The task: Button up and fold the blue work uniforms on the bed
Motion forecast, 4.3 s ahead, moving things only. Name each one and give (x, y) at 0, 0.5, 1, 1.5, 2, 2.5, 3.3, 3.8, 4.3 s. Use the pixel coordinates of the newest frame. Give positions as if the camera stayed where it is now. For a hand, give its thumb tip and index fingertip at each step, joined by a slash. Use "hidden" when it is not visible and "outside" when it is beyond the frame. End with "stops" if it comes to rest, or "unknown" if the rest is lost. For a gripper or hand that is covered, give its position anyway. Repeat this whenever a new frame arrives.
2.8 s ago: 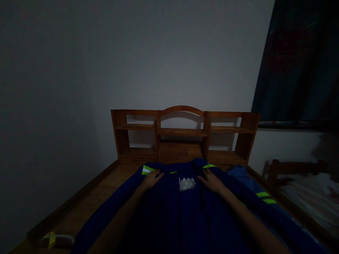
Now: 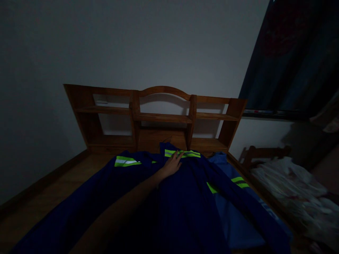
dark blue work jacket with reflective stripes: (162, 208) (158, 210) (160, 204) (154, 202) (155, 198) (154, 202) stops
left hand: (182, 164)/(183, 154) (146, 162)/(146, 154) (146, 157)/(151, 146) (153, 165)/(156, 162) (154, 165)/(155, 164) (154, 164)/(155, 162) (155, 165)/(155, 163) (153, 165)/(159, 162) (155, 165)/(157, 162)

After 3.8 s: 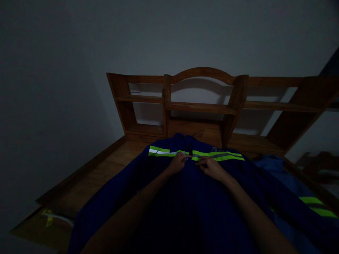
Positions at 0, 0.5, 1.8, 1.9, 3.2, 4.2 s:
left hand: (185, 159)/(192, 157) (188, 159)/(189, 157) (192, 162)/(190, 160) (192, 162)/(190, 160) (195, 164)/(190, 159) (192, 161)/(192, 157)
right hand: (202, 167)/(194, 164) (198, 161)/(192, 157) (196, 164)/(194, 162) (196, 164)/(194, 162) (196, 164)/(196, 161) (197, 159)/(196, 160)

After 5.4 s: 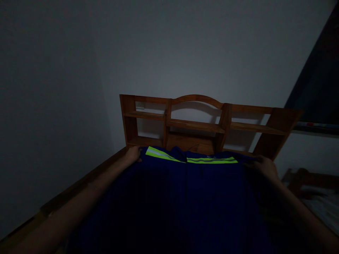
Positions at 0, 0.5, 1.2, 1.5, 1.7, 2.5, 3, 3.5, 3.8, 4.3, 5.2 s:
left hand: (142, 150)/(143, 150) (150, 160)/(149, 150) (189, 182)/(187, 180) (187, 182)/(187, 181) (186, 180)/(186, 180) (187, 181)/(186, 178) (189, 181)/(191, 178) unknown
right hand: (253, 160)/(252, 159) (231, 169)/(231, 159) (199, 185)/(194, 185) (198, 185)/(192, 185) (198, 186)/(193, 186) (197, 182)/(192, 177) (196, 180)/(192, 177) (195, 180)/(195, 180) stops

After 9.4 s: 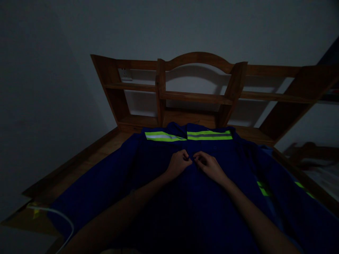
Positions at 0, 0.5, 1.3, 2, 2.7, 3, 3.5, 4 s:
left hand: (190, 160)/(189, 159) (189, 159)/(189, 156) (189, 158)/(189, 146) (190, 161)/(191, 154) (187, 159)/(189, 156) stops

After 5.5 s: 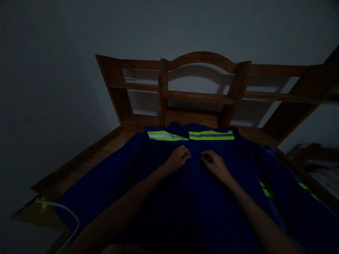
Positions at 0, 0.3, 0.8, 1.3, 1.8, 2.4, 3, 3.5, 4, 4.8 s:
dark blue work jacket with reflective stripes: (189, 188) (189, 188) (189, 187) (188, 182) (188, 184) (191, 182) (189, 182) (190, 181) (192, 180) (192, 183)
left hand: (190, 157)/(190, 156) (190, 155)/(191, 157) (190, 155)/(189, 155) (189, 152)/(188, 154) (186, 149)/(187, 151) (190, 190)/(189, 182) (187, 188)/(189, 189) (187, 188)/(190, 189) (199, 189)/(201, 190) (197, 190)/(195, 187)
right hand: (203, 158)/(200, 155) (203, 158)/(200, 155) (203, 158)/(200, 154) (203, 157)/(199, 154) (203, 157)/(199, 154) (209, 168)/(202, 166) (199, 197)/(191, 192) (199, 199)/(192, 188) (206, 194)/(203, 189) (202, 195)/(201, 194)

